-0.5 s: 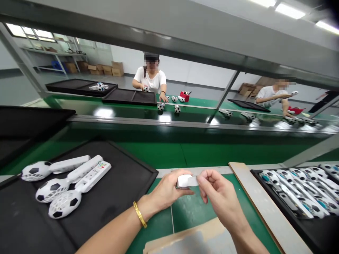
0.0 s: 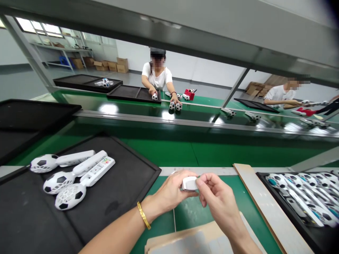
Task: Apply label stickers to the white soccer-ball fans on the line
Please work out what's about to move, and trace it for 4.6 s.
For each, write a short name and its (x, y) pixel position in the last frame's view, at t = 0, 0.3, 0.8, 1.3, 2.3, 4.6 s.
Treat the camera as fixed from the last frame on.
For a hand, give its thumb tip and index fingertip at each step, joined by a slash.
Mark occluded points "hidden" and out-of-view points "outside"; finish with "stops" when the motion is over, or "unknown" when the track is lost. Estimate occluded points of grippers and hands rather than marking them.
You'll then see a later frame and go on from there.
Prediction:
white soccer-ball fan: (189, 183) (189, 184) (189, 184) (189, 184) (189, 184) (178, 145)
left hand: (202, 196)/(199, 180) (202, 197)/(199, 181) (202, 196)/(200, 181) (202, 196)/(200, 181) (202, 196)/(200, 181) (179, 151)/(185, 149)

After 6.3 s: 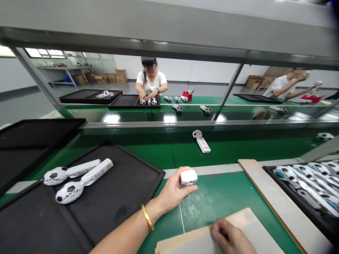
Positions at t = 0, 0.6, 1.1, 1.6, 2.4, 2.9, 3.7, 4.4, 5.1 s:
white soccer-ball fan: (188, 179) (193, 192) (191, 192) (190, 194) (189, 195) (188, 195) (183, 181) (182, 148) (182, 148)
white soccer-ball fan: (84, 181) (84, 181) (84, 181) (84, 181) (84, 181) (84, 181) (84, 181) (93, 179) (148, 178)
small gray label sticker: hidden (200, 195) (197, 193) (197, 193) (197, 194) (196, 194) (200, 182) hidden hidden
left hand: (197, 189)/(194, 174) (202, 201)/(202, 185) (203, 201)/(202, 185) (203, 202)/(203, 185) (204, 202)/(203, 186) (203, 202)/(203, 186) (197, 179)/(200, 172) (116, 170)/(112, 162) (156, 166)/(144, 151)

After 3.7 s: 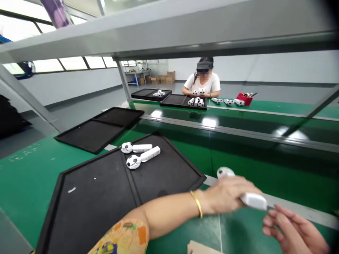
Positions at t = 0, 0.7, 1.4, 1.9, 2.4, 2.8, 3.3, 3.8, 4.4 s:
white soccer-ball fan: (241, 190) outside stops
white soccer-ball fan: (142, 158) (150, 155) (208, 171) (246, 198) (258, 216) (257, 218) (256, 219) (255, 218) (258, 216)
small gray label sticker: hidden hidden hidden outside (261, 221) (259, 223) (259, 223) (258, 223) (255, 219)
left hand: (252, 197)/(258, 191) (162, 154)/(160, 147) (206, 163)/(193, 145) (246, 213)/(254, 190) (258, 232)/(270, 213) (260, 234)/(272, 216) (260, 234)/(271, 216) (262, 234)/(272, 216) (261, 230)/(274, 215)

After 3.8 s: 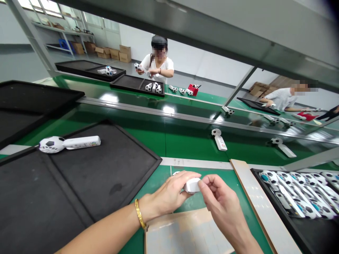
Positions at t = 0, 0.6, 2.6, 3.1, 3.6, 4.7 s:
white soccer-ball fan: (191, 185) (192, 183) (217, 140) stops
white soccer-ball fan: (68, 144) (68, 144) hidden hidden (183, 170) (180, 183)
right hand: (200, 181)/(201, 189) (202, 182)/(198, 176) (181, 219)/(177, 226) unknown

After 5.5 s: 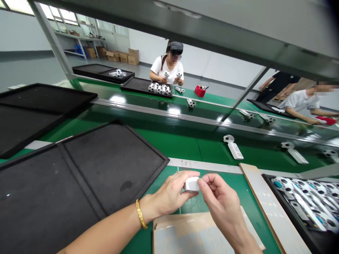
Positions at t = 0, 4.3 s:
black tray: (79, 180) (210, 122)
white soccer-ball fan: (191, 183) (207, 139)
left hand: (198, 195)/(200, 176) (124, 150)/(124, 147)
right hand: (200, 181)/(201, 187) (188, 128)/(185, 126)

